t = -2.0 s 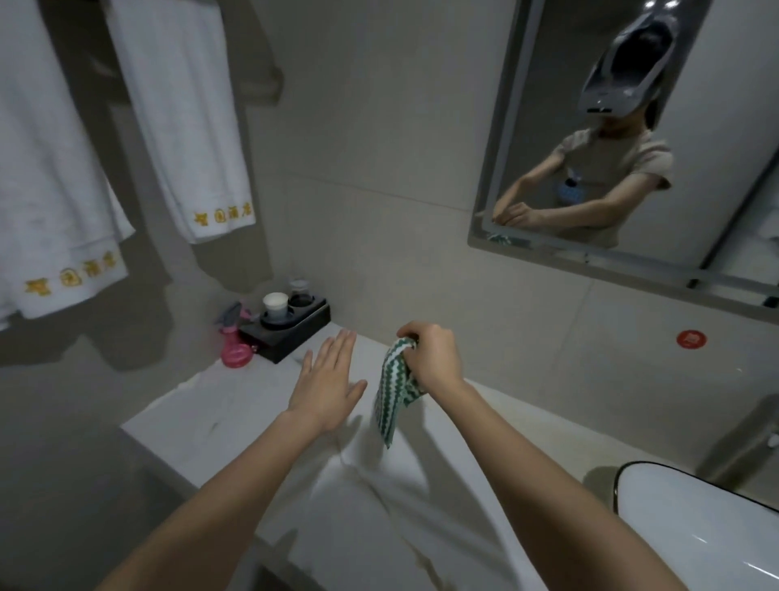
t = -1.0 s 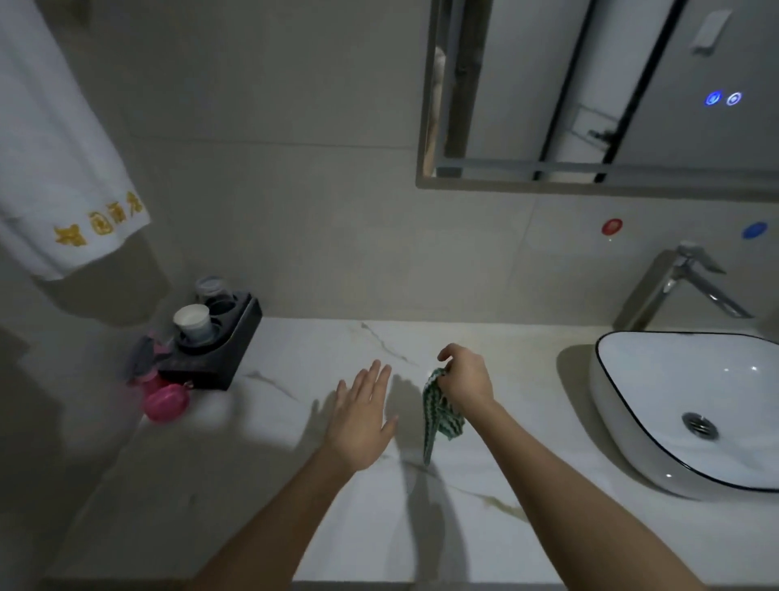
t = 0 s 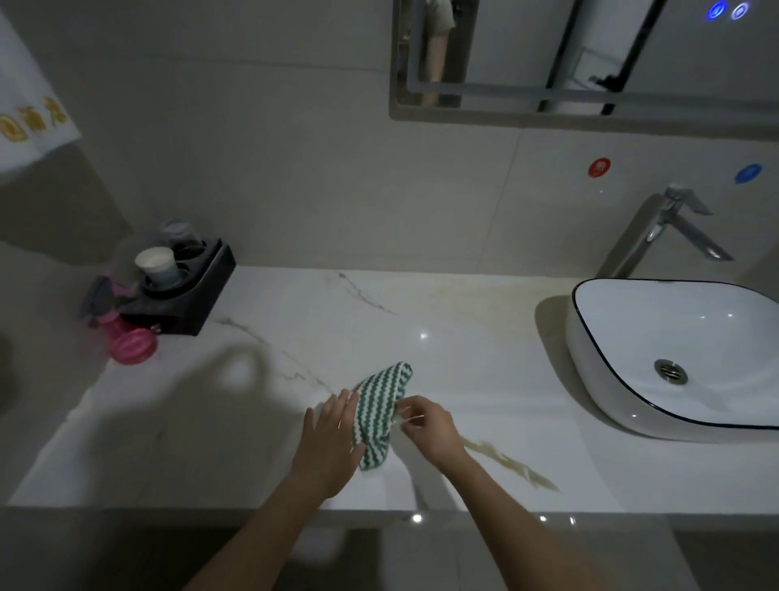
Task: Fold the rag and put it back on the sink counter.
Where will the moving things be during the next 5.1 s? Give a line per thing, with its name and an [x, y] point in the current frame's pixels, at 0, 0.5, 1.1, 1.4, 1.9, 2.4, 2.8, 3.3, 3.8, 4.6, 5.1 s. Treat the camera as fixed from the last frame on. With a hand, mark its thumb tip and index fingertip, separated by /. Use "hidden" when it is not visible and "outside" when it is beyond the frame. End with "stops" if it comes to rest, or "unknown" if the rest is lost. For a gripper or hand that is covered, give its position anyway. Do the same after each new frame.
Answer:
green and white striped rag: [380, 411] [376, 409] [376, 407] [376, 410] [381, 407] [391, 379] [376, 357] [377, 352] [374, 319] [385, 312] [394, 357]
left hand: [355, 488]/[348, 416] [363, 460]/[361, 420] [362, 530]/[362, 476] [361, 474]/[367, 434] [393, 456]/[364, 416] [364, 379]/[369, 364] [369, 339]/[374, 330] [362, 298]/[364, 297] [331, 281]/[329, 281] [313, 310]/[316, 315] [334, 385]/[332, 391]
right hand: [409, 425]/[399, 408] [399, 437]/[402, 415] [380, 441]/[378, 424] [380, 437]/[387, 431] [388, 402]/[397, 403] [391, 356]/[391, 338] [378, 369]/[386, 307] [422, 311]/[419, 313] [442, 278]/[438, 281] [459, 287]/[452, 288] [467, 361]/[462, 358]

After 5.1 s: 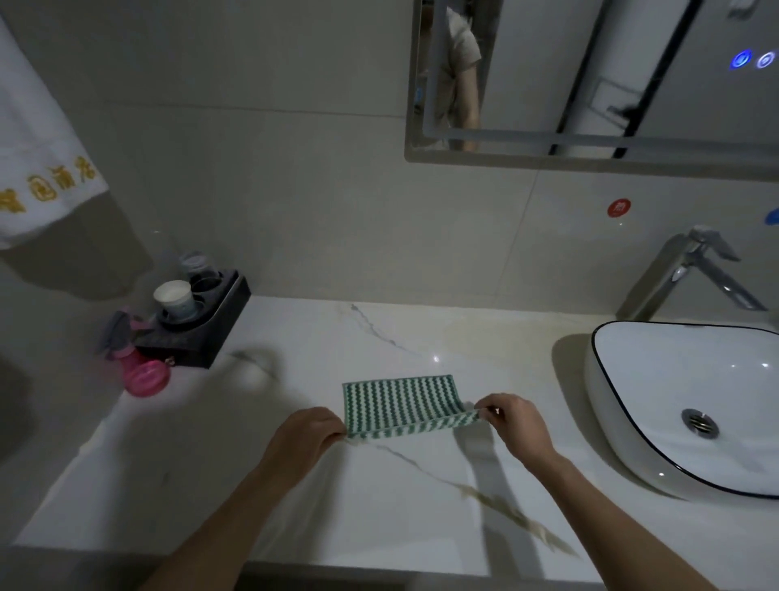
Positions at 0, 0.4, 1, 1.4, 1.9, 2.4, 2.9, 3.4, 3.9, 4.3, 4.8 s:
green and white striped rag: [404, 406] [405, 429] [405, 433] [403, 432] [398, 426] [394, 429] [393, 434] [396, 432] [397, 430] [412, 367] [419, 430]
left hand: [342, 434]/[340, 439] [341, 498]/[347, 491] [344, 476]/[350, 469] [343, 435]/[346, 434] [342, 398]/[347, 395] [341, 394]/[345, 393] [348, 404]/[345, 405] [342, 401]/[350, 400] [346, 391]/[345, 392] [357, 359]/[353, 361] [367, 457]/[363, 456]
right hand: [480, 411]/[475, 408] [492, 475]/[486, 471] [492, 464]/[487, 465] [479, 419]/[480, 420] [468, 387]/[468, 387] [461, 382]/[454, 387] [455, 387]/[447, 383] [456, 389]/[453, 392] [457, 387]/[453, 384] [480, 353]/[478, 354] [494, 463]/[492, 462]

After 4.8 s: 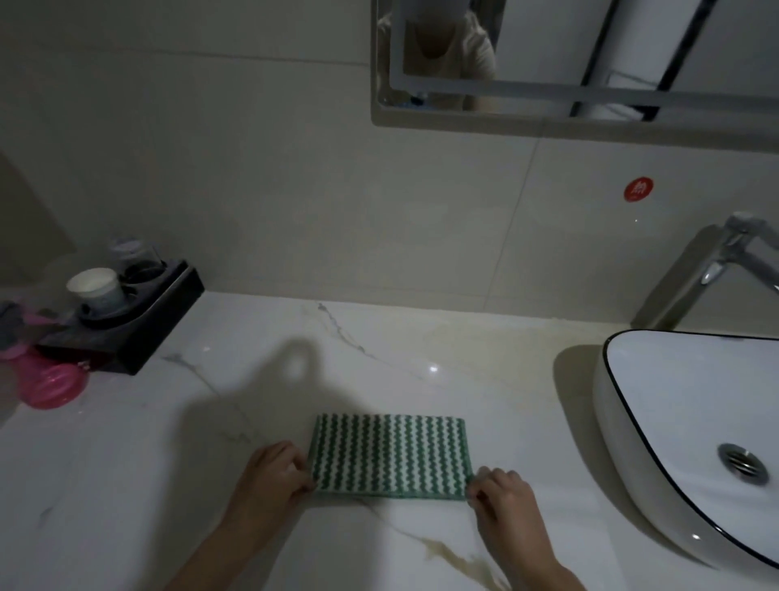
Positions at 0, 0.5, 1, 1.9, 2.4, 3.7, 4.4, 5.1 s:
green and white striped rag: [391, 456] [392, 462] [402, 465] [403, 476] [386, 464] [386, 464] [386, 464] [392, 463]
left hand: [308, 498]/[305, 495] [308, 483]/[307, 494] [392, 416]/[397, 404] [441, 416]/[441, 412] [394, 410]/[383, 404] [318, 421]/[312, 415] [429, 435]/[426, 429] [459, 427]/[453, 424]
right hand: [475, 509]/[472, 508] [477, 468]/[468, 464] [460, 426]/[460, 408] [457, 423]/[455, 418] [437, 410]/[437, 395] [389, 406]/[391, 399] [482, 484]/[491, 485] [427, 511]/[449, 499]

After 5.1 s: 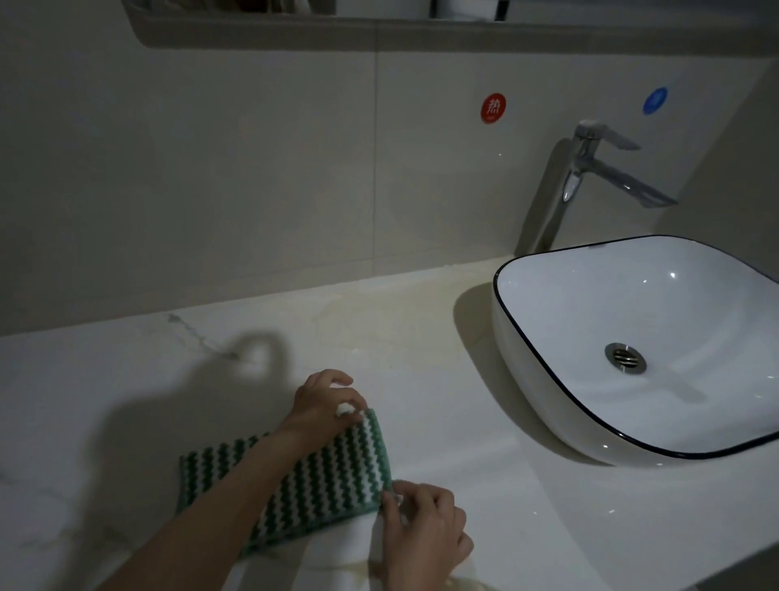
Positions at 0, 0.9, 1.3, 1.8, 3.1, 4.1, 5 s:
green and white striped rag: [298, 481] [266, 497] [247, 488] stops
left hand: [364, 414]/[362, 409] [248, 436]/[260, 438] [181, 434]/[213, 432] [167, 466]/[201, 449] [171, 572]/[167, 578] [169, 534]/[170, 493] [229, 495]/[220, 464]

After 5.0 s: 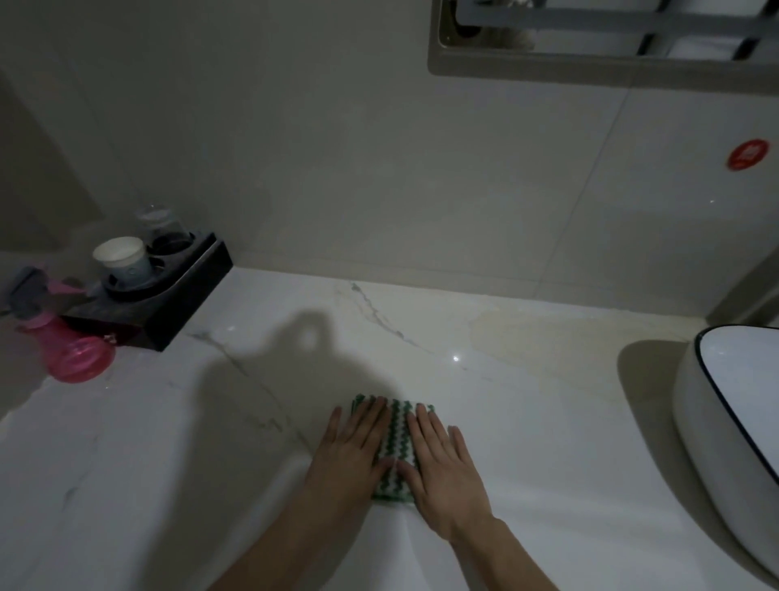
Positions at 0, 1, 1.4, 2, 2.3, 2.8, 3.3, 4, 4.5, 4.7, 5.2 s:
green and white striped rag: [397, 446] [391, 445] [393, 446] [394, 441] [394, 442] [399, 444] [400, 450] [402, 447] [234, 425] [124, 463] [24, 393]
left hand: [386, 447]/[378, 418] [356, 475]/[341, 483] [355, 451]/[347, 450] [363, 472]/[347, 476] [376, 490]/[356, 502] [365, 469]/[339, 453] [369, 490]/[367, 476] [364, 463]/[368, 448] [179, 433]/[176, 419] [56, 460]/[54, 449] outside
right hand: [405, 449]/[417, 418] [425, 474]/[435, 478] [426, 479]/[436, 487] [425, 468]/[441, 462] [422, 471]/[441, 469] [430, 488]/[448, 477] [434, 483]/[432, 468] [435, 469]/[434, 451] [274, 415]/[269, 404] [166, 430]/[159, 420] [54, 390]/[36, 375]

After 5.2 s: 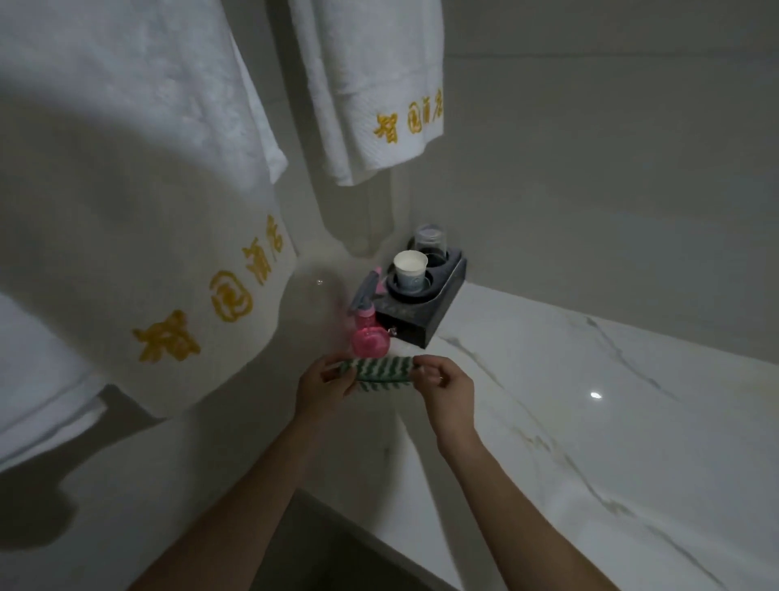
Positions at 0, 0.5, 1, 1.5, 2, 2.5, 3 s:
green and white striped rag: [382, 372] [370, 425] [370, 430] [370, 434] [375, 421] [379, 421] [379, 411]
left hand: [349, 376]/[346, 361] [332, 451]/[330, 438] [325, 441]/[321, 436] [360, 399]/[367, 398] [367, 383]/[369, 383] [359, 400]/[357, 393] [410, 449]/[388, 431]
right hand: [415, 377]/[412, 365] [391, 473]/[392, 462] [393, 451]/[389, 451] [408, 409]/[414, 397] [418, 395]/[418, 390] [437, 402]/[441, 388] [478, 437]/[482, 407]

